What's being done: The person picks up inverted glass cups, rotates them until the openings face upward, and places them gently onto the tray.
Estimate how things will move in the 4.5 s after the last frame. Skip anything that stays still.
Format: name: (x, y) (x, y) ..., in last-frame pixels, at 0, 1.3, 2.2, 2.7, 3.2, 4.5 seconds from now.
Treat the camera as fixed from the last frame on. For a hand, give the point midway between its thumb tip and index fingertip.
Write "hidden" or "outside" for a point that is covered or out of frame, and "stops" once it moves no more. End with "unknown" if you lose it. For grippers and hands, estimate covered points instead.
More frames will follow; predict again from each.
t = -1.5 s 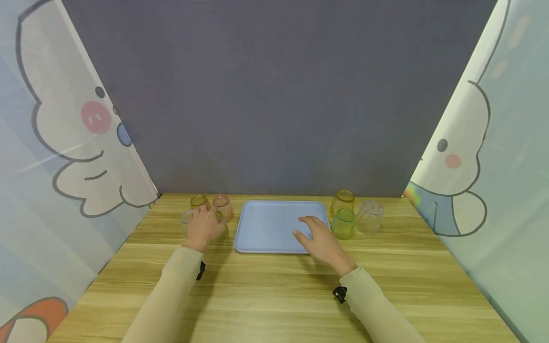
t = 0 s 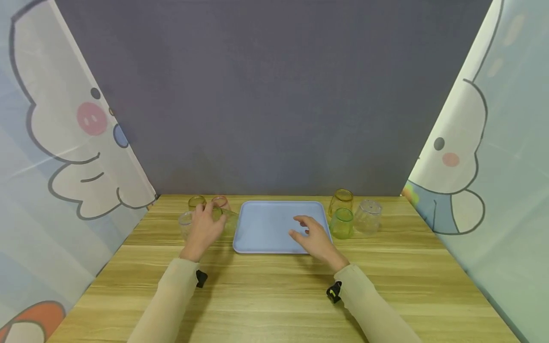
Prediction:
green glass cup: (222, 220) (246, 218) (261, 223) (267, 224) (272, 225) (279, 230)
left hand: (216, 212) (231, 211) (247, 217) (253, 219) (258, 221) (265, 225)

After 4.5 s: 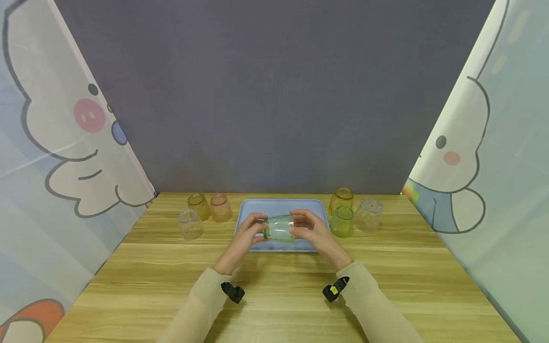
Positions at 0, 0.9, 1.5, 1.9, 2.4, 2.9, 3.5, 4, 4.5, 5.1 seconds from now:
green glass cup: (280, 229) (287, 228) (292, 225) (295, 221) (295, 219) (299, 216) (302, 212) (304, 210) (306, 209) (306, 205)
left hand: (265, 223) (258, 227) (244, 219) (232, 215) (220, 211) (209, 213) (200, 212) (195, 212) (191, 213) (190, 213)
right hand: (289, 223) (295, 222) (299, 219) (301, 215) (300, 211) (302, 209) (300, 208) (300, 208) (301, 207) (302, 202)

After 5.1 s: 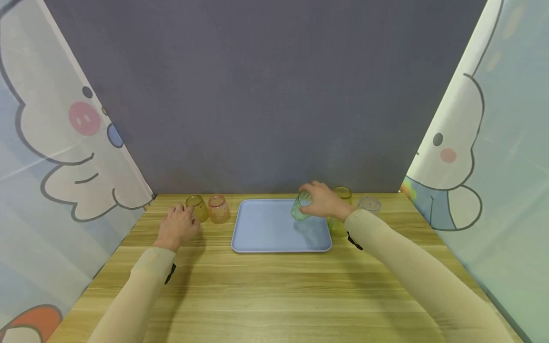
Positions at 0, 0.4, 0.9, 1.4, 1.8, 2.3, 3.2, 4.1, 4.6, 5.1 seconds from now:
green glass cup: (304, 206) (304, 204) (307, 202) (309, 199) stops
right hand: (300, 202) (299, 201) (303, 199) (304, 196) (306, 195) (308, 196) (308, 196) (308, 195) (310, 194) (314, 193)

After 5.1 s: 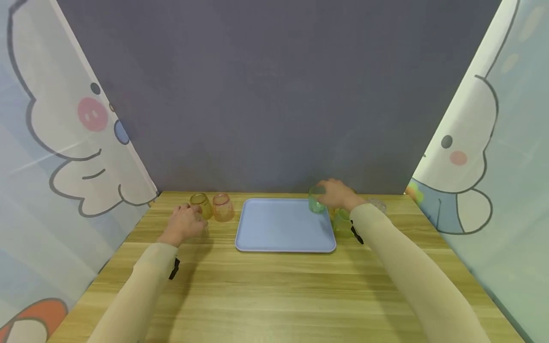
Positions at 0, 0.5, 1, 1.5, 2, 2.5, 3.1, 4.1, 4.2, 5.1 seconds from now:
clear glass cup: (199, 230) (206, 229) (216, 225) (226, 226) (234, 229) (242, 229) (251, 228) (261, 226) (261, 226) (269, 224)
left hand: (198, 219) (203, 217) (213, 217) (220, 217) (224, 220) (229, 221) (238, 220) (248, 220) (248, 219) (256, 219)
right hand: (319, 193) (314, 201) (312, 207) (309, 217) (309, 224) (309, 226) (306, 229) (294, 223) (294, 223) (289, 222)

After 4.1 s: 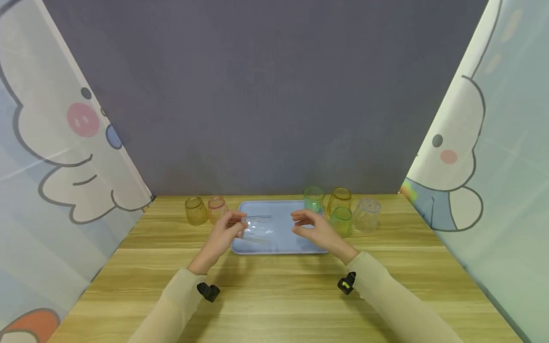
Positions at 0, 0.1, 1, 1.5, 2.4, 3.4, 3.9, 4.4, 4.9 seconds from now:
clear glass cup: (256, 229) (257, 229) (265, 226) (270, 227) (275, 228) (278, 228) (280, 227) (288, 229) (293, 230)
left hand: (244, 222) (244, 222) (252, 222) (254, 223) (262, 222) (263, 226) (262, 226) (254, 222) (245, 214)

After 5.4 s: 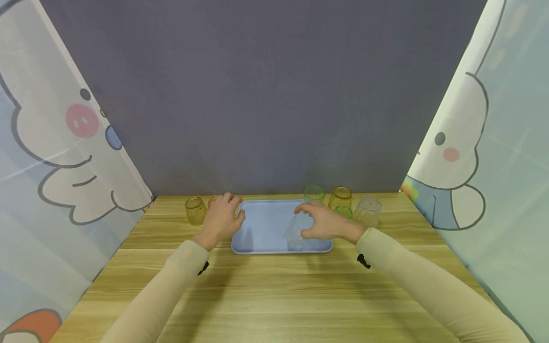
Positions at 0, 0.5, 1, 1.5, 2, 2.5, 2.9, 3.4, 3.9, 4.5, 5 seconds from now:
clear glass cup: (298, 229) (305, 227) (312, 222) (314, 218) (315, 216) stops
left hand: (240, 208) (230, 204) (229, 203) (228, 203) (222, 206) stops
right hand: (297, 227) (303, 225) (308, 220) (309, 216) (311, 213) stops

